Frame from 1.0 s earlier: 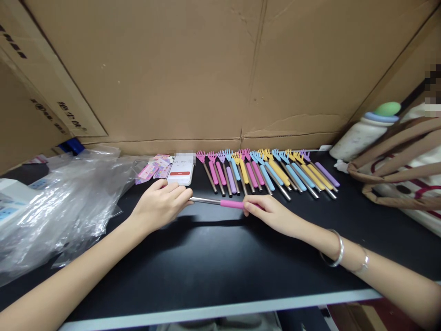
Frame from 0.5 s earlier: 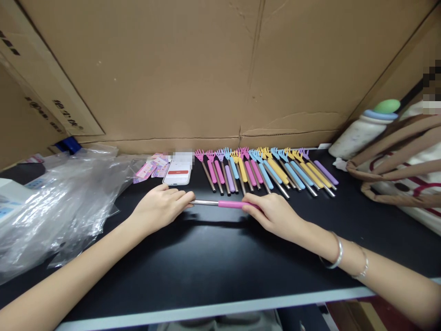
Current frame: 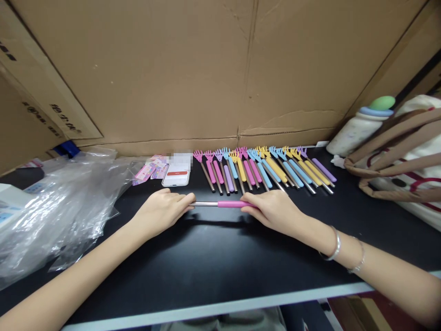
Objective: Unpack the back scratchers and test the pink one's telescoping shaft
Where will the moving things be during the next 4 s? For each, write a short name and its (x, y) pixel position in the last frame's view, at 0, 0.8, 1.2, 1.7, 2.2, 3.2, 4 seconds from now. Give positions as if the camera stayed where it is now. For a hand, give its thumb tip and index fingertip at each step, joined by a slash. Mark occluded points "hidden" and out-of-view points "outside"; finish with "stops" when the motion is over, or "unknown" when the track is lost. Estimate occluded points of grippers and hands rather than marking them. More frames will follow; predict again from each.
pink telescoping back scratcher: (213, 204) (214, 205) (214, 204) (215, 204) (216, 193) (216, 200) (216, 201)
right hand: (242, 207)/(246, 205) (243, 207)/(247, 206) (243, 207)/(247, 206) (243, 206)/(247, 203) (248, 195)/(254, 192) (248, 200)/(248, 195) (246, 202)/(248, 196)

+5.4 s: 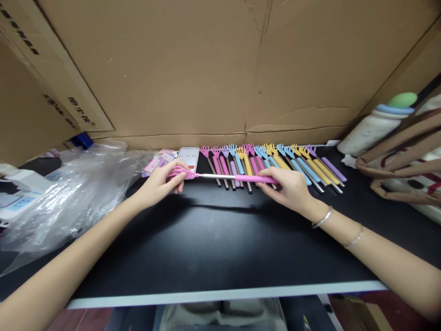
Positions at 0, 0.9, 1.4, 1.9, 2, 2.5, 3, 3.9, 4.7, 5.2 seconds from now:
pink telescoping back scratcher: (225, 177) (226, 179) (225, 182) (223, 183) (223, 183) (221, 182) (222, 189) (222, 190) (223, 187) (225, 185)
right hand: (259, 183)/(259, 179) (259, 184)/(258, 180) (258, 187)/(257, 186) (254, 188)/(255, 192) (253, 188)/(255, 192) (252, 189)/(252, 192) (249, 199)/(253, 199) (248, 200)/(254, 199) (250, 195)/(256, 196) (252, 190)/(254, 190)

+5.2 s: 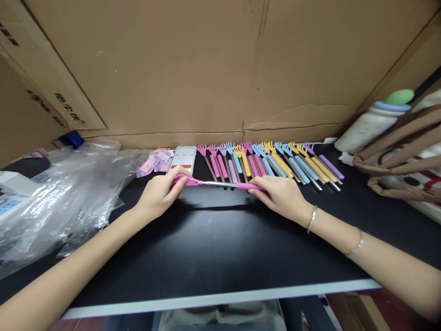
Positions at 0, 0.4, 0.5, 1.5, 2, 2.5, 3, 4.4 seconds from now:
pink telescoping back scratcher: (223, 185) (223, 185) (223, 185) (224, 185) (224, 188) (221, 189) (221, 185) (221, 196)
left hand: (186, 178)/(188, 181) (188, 179)/(190, 183) (188, 179)/(190, 183) (192, 180)/(191, 188) (191, 181)/(192, 188) (185, 175)/(187, 180) (173, 168)/(184, 175) (187, 197)/(183, 200)
right hand: (251, 190)/(252, 189) (251, 189)/(251, 187) (250, 189)/(251, 187) (251, 189)/(253, 186) (250, 193)/(248, 193) (245, 196)/(244, 198) (249, 193)/(244, 188) (257, 199)/(255, 196)

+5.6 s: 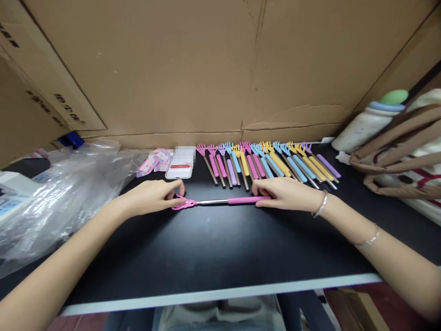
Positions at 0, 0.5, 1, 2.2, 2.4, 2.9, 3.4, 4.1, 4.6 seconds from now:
pink telescoping back scratcher: (220, 201) (220, 202) (220, 201) (220, 201) (220, 201) (220, 201) (220, 201) (217, 194) (225, 180)
left hand: (186, 201)/(179, 199) (182, 198)/(177, 200) (180, 191)/(177, 197) (175, 190)/(171, 195) (175, 190)/(172, 195) (175, 190)/(172, 195) (197, 200)/(194, 195) (203, 197)/(202, 193) (161, 191)/(159, 189)
right hand: (257, 203)/(260, 198) (260, 203)/(264, 198) (265, 206)/(266, 198) (270, 205)/(271, 198) (270, 205)/(271, 197) (269, 205)/(270, 197) (256, 206)/(262, 199) (241, 197)/(239, 191) (301, 181)/(306, 177)

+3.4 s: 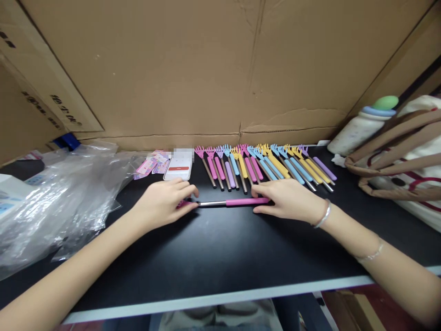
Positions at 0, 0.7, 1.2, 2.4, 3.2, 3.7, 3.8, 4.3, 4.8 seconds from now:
pink telescoping back scratcher: (218, 203) (216, 197) (224, 183) (217, 191) (217, 194) (223, 190) (223, 184) (225, 182) (221, 189)
left hand: (195, 202)/(192, 198) (201, 200)/(200, 196) (158, 193)/(157, 192) (156, 197)/(149, 197) (189, 198)/(178, 200) (117, 204)/(104, 207) (102, 197)/(90, 201) (88, 187)/(87, 181) (156, 193)/(155, 188)
right hand: (254, 208)/(261, 201) (239, 199)/(237, 193) (298, 183)/(303, 179) (286, 184)/(291, 186) (251, 196)/(260, 195) (326, 182)/(336, 183) (339, 179)/(346, 181) (357, 183)/(359, 180) (289, 189)/(287, 187)

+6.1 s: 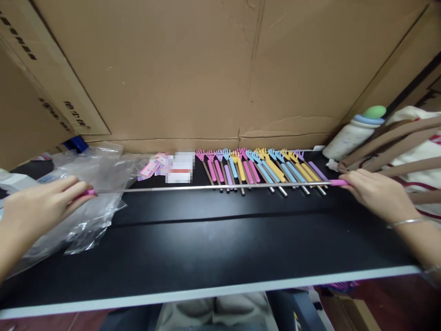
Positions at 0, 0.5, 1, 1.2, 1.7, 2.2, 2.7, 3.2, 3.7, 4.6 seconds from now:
pink telescoping back scratcher: (217, 188) (215, 180) (217, 195) (217, 197) (219, 205) (224, 188) (224, 184) (221, 194) (219, 205) (221, 201)
left hand: (98, 189)/(86, 192) (86, 181)/(83, 184) (163, 200)/(161, 200) (164, 203)/(161, 204) (199, 204)/(193, 204) (142, 195)/(129, 192) (126, 190)/(120, 185) (164, 197)/(163, 196) (193, 207)/(187, 208) (208, 199)/(199, 202)
right hand: (335, 184)/(338, 182) (340, 182)/(339, 178) (276, 194)/(273, 192) (275, 198)/(272, 196) (242, 206)/(240, 204) (302, 186)/(301, 183) (321, 184)/(319, 179) (282, 191)/(276, 188) (250, 205)/(249, 203) (234, 201)/(238, 200)

